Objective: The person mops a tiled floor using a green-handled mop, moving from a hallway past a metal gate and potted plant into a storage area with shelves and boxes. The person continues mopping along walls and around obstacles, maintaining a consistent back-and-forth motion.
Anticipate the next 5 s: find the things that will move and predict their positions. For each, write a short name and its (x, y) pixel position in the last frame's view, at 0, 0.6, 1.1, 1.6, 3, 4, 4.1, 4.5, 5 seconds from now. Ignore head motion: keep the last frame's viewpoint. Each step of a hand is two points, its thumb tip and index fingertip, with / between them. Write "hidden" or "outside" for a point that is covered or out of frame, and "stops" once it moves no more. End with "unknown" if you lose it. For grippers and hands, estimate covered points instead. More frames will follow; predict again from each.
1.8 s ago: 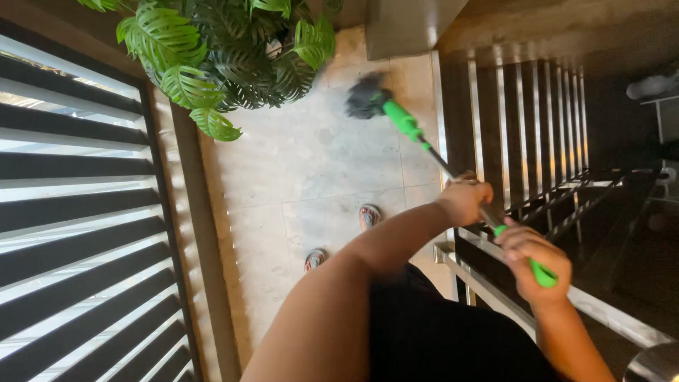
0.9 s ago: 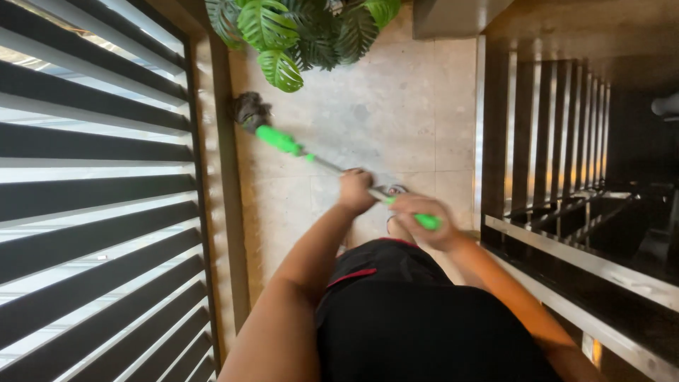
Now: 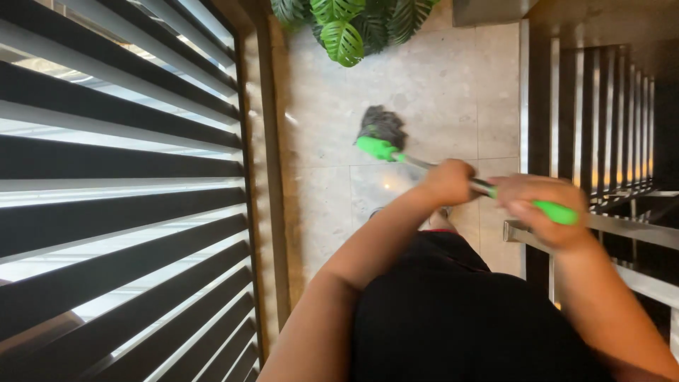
green-handled string mop: (418, 162) (397, 215) (589, 272) (420, 262) (334, 326) outside outside outside outside
left hand: (485, 194)/(469, 187) (446, 235)/(436, 228) (588, 325)/(586, 313) (461, 274)/(452, 266) (378, 327)/(370, 321) outside outside outside outside
right hand: (515, 205)/(512, 208) (491, 257)/(487, 259) outside (516, 328)/(510, 329) outside outside outside outside outside

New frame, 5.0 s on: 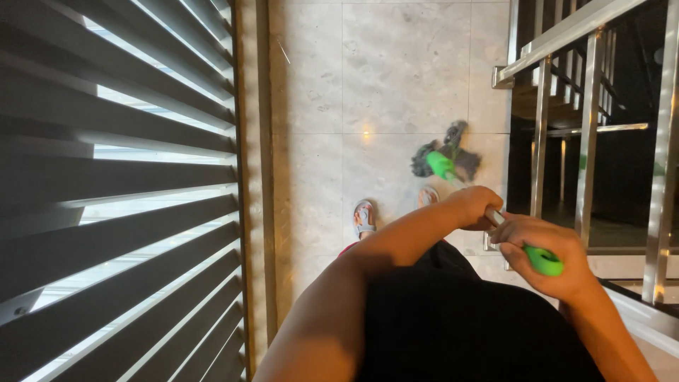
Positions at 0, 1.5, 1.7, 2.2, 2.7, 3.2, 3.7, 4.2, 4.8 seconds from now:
green-handled string mop: (460, 184) (456, 285) (364, 303) (440, 346) (376, 362) outside outside outside outside
left hand: (502, 221)/(494, 216) (502, 300)/(486, 289) (399, 303)/(390, 295) (502, 368)/(490, 354) (406, 344)/(402, 340) outside outside outside outside
right hand: (503, 244)/(511, 255) (585, 374)/(586, 373) (449, 374)/(448, 373) outside outside outside outside outside outside

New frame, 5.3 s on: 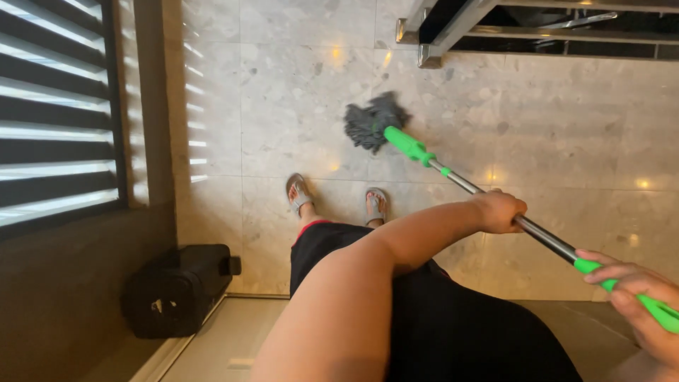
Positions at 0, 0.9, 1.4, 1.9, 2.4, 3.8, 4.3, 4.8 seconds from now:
green-handled string mop: (463, 183) (193, 235) (315, 189) (329, 251) (373, 276) (511, 180) (521, 257) (570, 261)
left hand: (521, 229)/(514, 219) (253, 236)/(245, 232) (382, 177)/(375, 175) (372, 208)/(365, 209) (420, 224)/(417, 222) (532, 137)/(523, 137) (527, 197)/(522, 199) (583, 198)/(570, 197)
right hand: (625, 295)/(614, 299) (239, 289)/(243, 288) (431, 236)/(437, 235) (405, 263)/(417, 252) (495, 322)/(509, 317) outside outside outside

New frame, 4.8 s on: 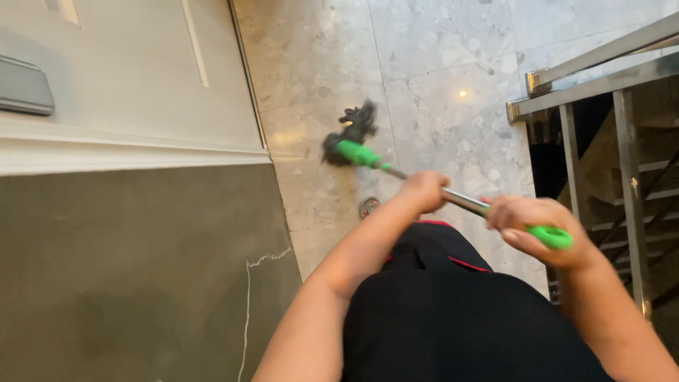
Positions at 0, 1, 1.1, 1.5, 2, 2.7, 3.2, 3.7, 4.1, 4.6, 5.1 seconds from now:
green-handled string mop: (398, 174) (595, 247) (592, 249) (436, 259) (509, 259) (410, 287) (485, 319) (397, 332) (466, 348) outside outside
left hand: (447, 200)/(444, 192) (594, 284)/(599, 278) (597, 285)/(602, 279) (452, 257)/(449, 253) (542, 267)/(551, 264) (435, 266)/(428, 258) (531, 322)/(523, 309) (424, 306)/(415, 299) (493, 327)/(490, 309) outside (454, 370)/(446, 366)
right hand: (503, 235)/(519, 242) (666, 381)/outside outside (547, 331)/(547, 328) outside/(672, 362) (519, 346)/(515, 345) outside (488, 372)/(481, 372) outside outside outside

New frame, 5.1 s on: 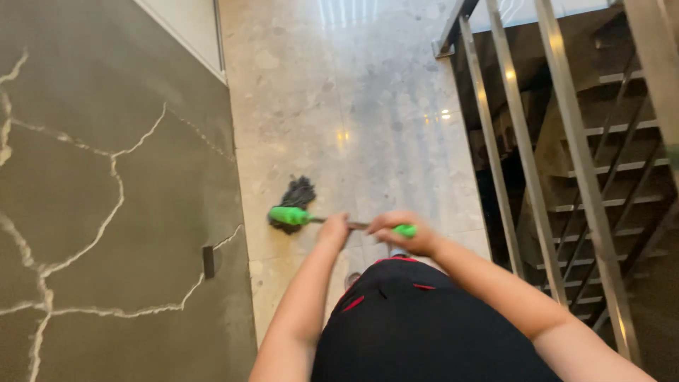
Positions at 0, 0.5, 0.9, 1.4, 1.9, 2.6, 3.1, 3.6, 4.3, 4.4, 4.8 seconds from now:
green-handled string mop: (319, 221) (351, 260) (284, 268) (459, 309) (513, 341) (331, 349) outside outside outside outside outside
left hand: (352, 224)/(347, 224) (399, 264)/(390, 255) (322, 272)/(314, 259) (495, 327)/(502, 319) (541, 372)/(539, 354) (361, 329)/(365, 330) outside/(482, 380) outside/(332, 376) outside outside outside
right hand: (380, 238)/(374, 236) (436, 297)/(434, 304) (334, 312)/(333, 312) outside outside outside outside outside outside outside outside

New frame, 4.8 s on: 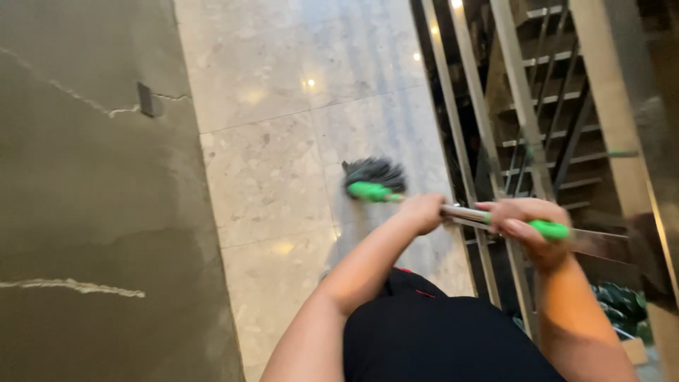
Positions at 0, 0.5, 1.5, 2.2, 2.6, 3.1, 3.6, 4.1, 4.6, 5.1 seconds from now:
green-handled string mop: (404, 199) (264, 241) (274, 281) (245, 319) (335, 325) (478, 372) outside outside outside outside
left hand: (449, 219)/(442, 212) (305, 251)/(300, 242) (331, 269)/(326, 267) (293, 307)/(290, 299) (380, 316)/(379, 313) outside (322, 372)/(316, 360) outside outside outside
right hand: (512, 223)/(510, 235) (330, 272)/(327, 270) (342, 317)/(333, 311) (296, 372)/(292, 369) outside outside outside outside outside outside

